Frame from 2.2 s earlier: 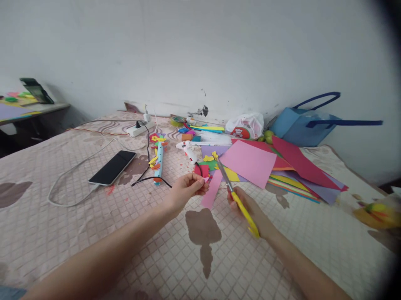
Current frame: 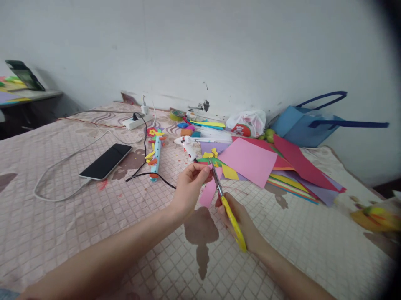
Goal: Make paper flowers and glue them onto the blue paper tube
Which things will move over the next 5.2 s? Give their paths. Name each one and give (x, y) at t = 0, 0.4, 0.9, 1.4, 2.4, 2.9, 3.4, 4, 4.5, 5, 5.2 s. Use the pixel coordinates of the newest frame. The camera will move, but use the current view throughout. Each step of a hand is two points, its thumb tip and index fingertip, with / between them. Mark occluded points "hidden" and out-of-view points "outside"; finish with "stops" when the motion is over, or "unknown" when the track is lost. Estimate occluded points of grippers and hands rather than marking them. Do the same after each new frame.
right hand: (216, 205)/(220, 211) (214, 205)/(221, 211) (214, 205)/(221, 211) (215, 206)/(222, 212) (216, 208)/(225, 213) (219, 208)/(228, 213) (221, 210)/(230, 215) (221, 210)/(226, 217) (219, 209)/(224, 215) (217, 208)/(221, 215) (216, 206)/(220, 215)

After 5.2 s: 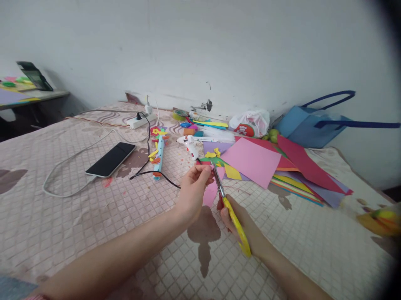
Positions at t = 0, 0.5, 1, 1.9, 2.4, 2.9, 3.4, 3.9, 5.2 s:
scissors with yellow and red handles: (226, 203) (228, 202) (231, 202) (232, 203) (229, 204) (229, 203) (236, 198) (236, 200) (233, 200)
small pink paper piece: (212, 167) (211, 169) (212, 169) (213, 170) (212, 171) (211, 171) (215, 175) (217, 176) (220, 164)
left hand: (211, 167)/(212, 172) (211, 168)/(211, 172) (212, 169)/(212, 172) (213, 169)/(211, 173) (212, 169)/(211, 173) (212, 169)/(211, 173) (217, 174)/(214, 176) (219, 175)/(214, 177) (220, 162)/(220, 166)
right hand: (218, 205)/(222, 214) (220, 207)/(226, 215) (222, 209)/(230, 214) (222, 210)/(234, 215) (220, 208)/(229, 216) (221, 209)/(225, 214) (227, 202)/(232, 209) (228, 205)/(233, 211) (223, 205)/(229, 211)

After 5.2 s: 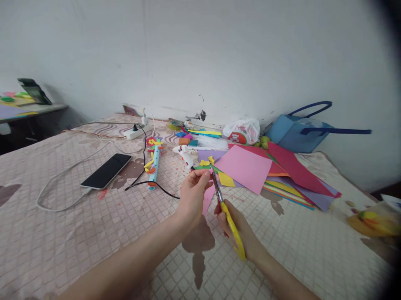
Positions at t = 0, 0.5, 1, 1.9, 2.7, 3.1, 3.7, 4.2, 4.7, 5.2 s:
scissors with yellow and red handles: (224, 208) (223, 208) (223, 208) (223, 211) (224, 212) (224, 213) (234, 199) (248, 189) stops
small pink paper piece: (211, 172) (210, 173) (210, 174) (208, 175) (206, 176) (205, 175) (206, 176) (215, 190) (224, 200) (220, 201)
right hand: (215, 212)/(221, 218) (212, 212)/(220, 217) (212, 213)/(221, 219) (213, 214)/(221, 221) (216, 214)/(222, 222) (215, 215)/(222, 223) (227, 204)/(231, 207) (246, 193)/(253, 189) (239, 193)/(234, 193) (221, 200)/(220, 199)

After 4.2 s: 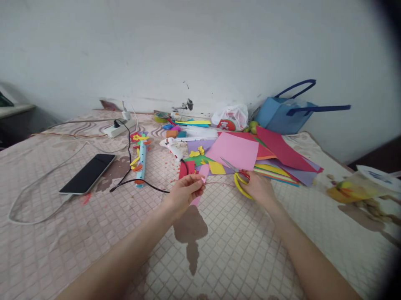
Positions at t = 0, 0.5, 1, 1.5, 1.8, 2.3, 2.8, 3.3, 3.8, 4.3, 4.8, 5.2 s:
small pink paper piece: (203, 180) (212, 189) (208, 191) (209, 195) (210, 197) (206, 196) (196, 222) (201, 206) (201, 206) (203, 202) stops
left hand: (206, 181)/(202, 179) (213, 190)/(209, 182) (210, 192)/(208, 184) (210, 196)/(209, 187) (211, 199)/(209, 189) (209, 197)/(208, 193) (196, 220)/(200, 216) (199, 206)/(202, 208) (203, 205)/(203, 197) (205, 202)/(202, 205) (206, 200)/(203, 204) (206, 202)/(203, 207)
right hand: (236, 179)/(243, 174) (227, 181)/(222, 181) (209, 190)/(208, 188) (210, 195)/(209, 193) (212, 197)/(210, 196) (210, 197)/(209, 197) (210, 198)/(207, 199) (203, 204)/(205, 207) (204, 204)/(206, 208) (206, 201)/(209, 206) stops

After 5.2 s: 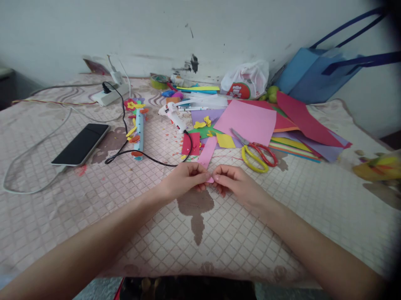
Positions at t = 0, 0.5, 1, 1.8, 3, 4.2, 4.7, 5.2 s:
small pink paper piece: (211, 179) (210, 178) (209, 179) (209, 180) (209, 179) (205, 178) (205, 179) (200, 189)
left hand: (213, 177)/(210, 182) (212, 175)/(209, 181) (212, 175)/(209, 182) (212, 176)/(210, 182) (212, 174)/(209, 181) (209, 179)/(207, 181) (208, 181)/(205, 184) (196, 186)/(196, 190)
right hand: (213, 177)/(216, 183) (213, 175)/(216, 179) (212, 178)/(214, 177) (213, 180)/(214, 178) (214, 179)/(214, 176) (212, 181)/(207, 182) (209, 182)/(207, 181) (208, 189)/(202, 191)

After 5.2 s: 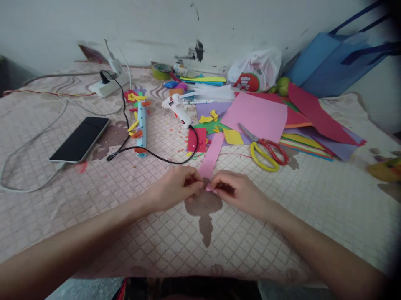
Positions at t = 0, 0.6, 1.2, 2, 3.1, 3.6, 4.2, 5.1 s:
left hand: (205, 186)/(204, 189) (209, 187)/(213, 191) (208, 187)/(211, 189) (207, 187)/(211, 189) (204, 195)/(212, 195) (203, 200)/(211, 196) stops

